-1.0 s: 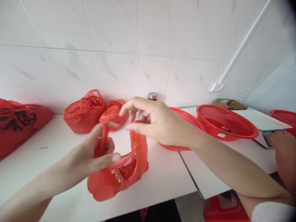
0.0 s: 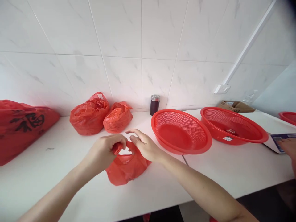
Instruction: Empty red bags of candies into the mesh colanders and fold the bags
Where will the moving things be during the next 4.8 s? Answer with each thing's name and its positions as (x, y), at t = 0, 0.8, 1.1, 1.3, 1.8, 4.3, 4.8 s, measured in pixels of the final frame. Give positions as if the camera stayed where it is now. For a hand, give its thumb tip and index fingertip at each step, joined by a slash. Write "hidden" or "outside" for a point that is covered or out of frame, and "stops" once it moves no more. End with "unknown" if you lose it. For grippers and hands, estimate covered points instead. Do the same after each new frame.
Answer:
red plastic bag with candies: (127, 165) (124, 164) (129, 163) (131, 159) (130, 156) outside outside
red plastic storage bag: (117, 118) (117, 118) (117, 118) (117, 118) (117, 118) (118, 118) (118, 139)
left hand: (118, 143)/(121, 146) (98, 159)/(105, 158) (119, 150)/(121, 154) (117, 148)/(117, 151) (114, 152)/(115, 152) (110, 129)/(106, 126) (113, 150)/(110, 146)
right hand: (131, 136)/(125, 133) (134, 152)/(142, 149) (136, 155)/(139, 152) (140, 149)/(143, 147) (139, 147)/(143, 145) (144, 144)/(143, 145) (139, 139)/(137, 137)

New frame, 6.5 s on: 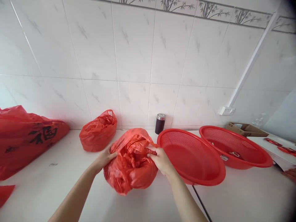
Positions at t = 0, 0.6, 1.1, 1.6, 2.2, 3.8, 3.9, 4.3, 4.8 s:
red plastic storage bag: (131, 159) (129, 155) (122, 146) (119, 144) (115, 142) stops
bundle of crumpled red bags: (134, 162) (133, 177) (144, 185) (134, 141) (136, 151) (137, 139) stops
thin red plastic bag: hidden hidden hidden hidden hidden (142, 199) (137, 200) (138, 200) (128, 215)
left hand: (121, 150)/(121, 142) (120, 164)/(123, 146) (110, 147)/(114, 135) unknown
right hand: (147, 155)/(141, 146) (144, 163)/(135, 156) (157, 162)/(150, 153) (147, 140)/(148, 131) (133, 155)/(143, 143) (158, 185)/(151, 180) (163, 183)/(158, 177) outside/(129, 217) (159, 205)/(155, 170)

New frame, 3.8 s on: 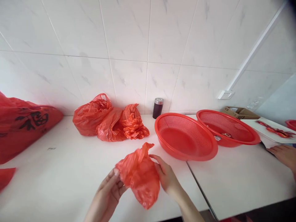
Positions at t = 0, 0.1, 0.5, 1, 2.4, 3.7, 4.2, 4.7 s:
thin red plastic bag: (140, 175) (136, 175) (137, 176) (128, 187) (127, 182) hidden hidden (156, 186)
handful of red wrapped candies: hidden hidden hidden hidden (180, 139) (172, 137) (175, 133) (146, 177)
left hand: (121, 171)/(123, 173) (112, 174)/(113, 171) (124, 177)/(124, 177) (107, 185)/(109, 185) (92, 184)/(93, 175) unknown
right hand: (155, 163)/(149, 159) (159, 161)/(155, 156) (132, 195)/(128, 190) (156, 178)/(152, 151) (152, 185)/(144, 163) (165, 141)/(164, 130) (172, 134)/(173, 132) (152, 193)/(146, 186)

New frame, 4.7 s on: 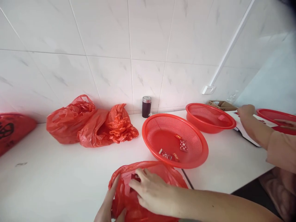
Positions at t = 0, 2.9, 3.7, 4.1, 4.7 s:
thin red plastic bag: (146, 188) hidden (139, 202) (135, 201) (121, 210)
handful of red wrapped candies: (135, 181) (133, 195) (133, 195) (133, 195) hidden
handful of red wrapped candies: (175, 151) (169, 153) (145, 188) (149, 178) hidden
right hand: (140, 198)/(134, 191) (171, 163)/(168, 155) (153, 201)/(143, 184) (182, 200)/(172, 183) (176, 164)/(166, 157)

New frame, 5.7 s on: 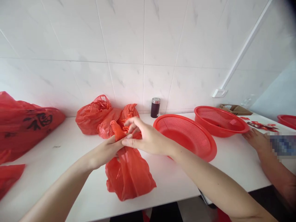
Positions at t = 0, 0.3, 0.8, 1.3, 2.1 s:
thin red plastic bag: (129, 171) (117, 171) (134, 166) (126, 170) (130, 163)
left hand: (132, 137)/(125, 149) (127, 144)/(128, 158) (119, 150)/(127, 151) (91, 172)/(96, 177) (121, 151)/(119, 158)
right hand: (124, 142)/(124, 129) (126, 179)/(127, 175) (129, 149)/(124, 149) (143, 153)/(146, 160) (141, 153)/(142, 151)

